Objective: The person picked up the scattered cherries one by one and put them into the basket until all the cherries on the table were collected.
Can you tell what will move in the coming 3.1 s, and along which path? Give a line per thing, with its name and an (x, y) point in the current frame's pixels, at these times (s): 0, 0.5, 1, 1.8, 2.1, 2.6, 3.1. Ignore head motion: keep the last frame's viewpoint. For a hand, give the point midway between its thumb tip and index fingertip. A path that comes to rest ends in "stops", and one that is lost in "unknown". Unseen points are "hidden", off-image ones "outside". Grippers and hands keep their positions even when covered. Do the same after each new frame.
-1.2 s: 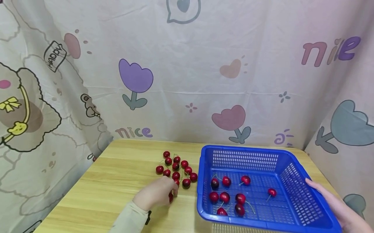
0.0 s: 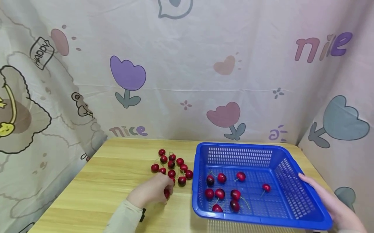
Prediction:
red cherry: (167, 193) (166, 194) (167, 180) (211, 158) (230, 162) hidden hidden
left hand: (163, 202) (163, 204) (165, 186) (211, 164) (228, 167) (244, 179) (249, 189)

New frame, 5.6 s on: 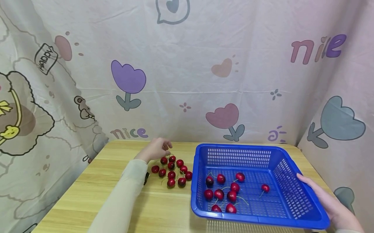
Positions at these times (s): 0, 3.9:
pair of red cherries: (168, 160) (181, 147)
left hand: (167, 153) (176, 149)

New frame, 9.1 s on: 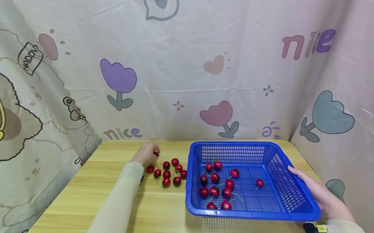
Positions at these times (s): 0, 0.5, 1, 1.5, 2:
red cherry: (156, 153) (156, 153) (158, 150) (166, 144) (177, 138)
left hand: (152, 158) (153, 158) (157, 153) (165, 147) (176, 143)

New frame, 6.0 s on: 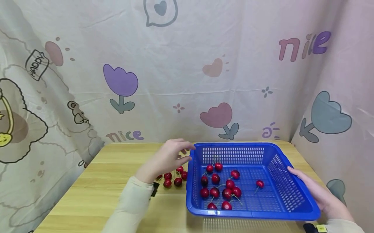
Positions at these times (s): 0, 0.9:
left hand: (190, 157) (149, 168)

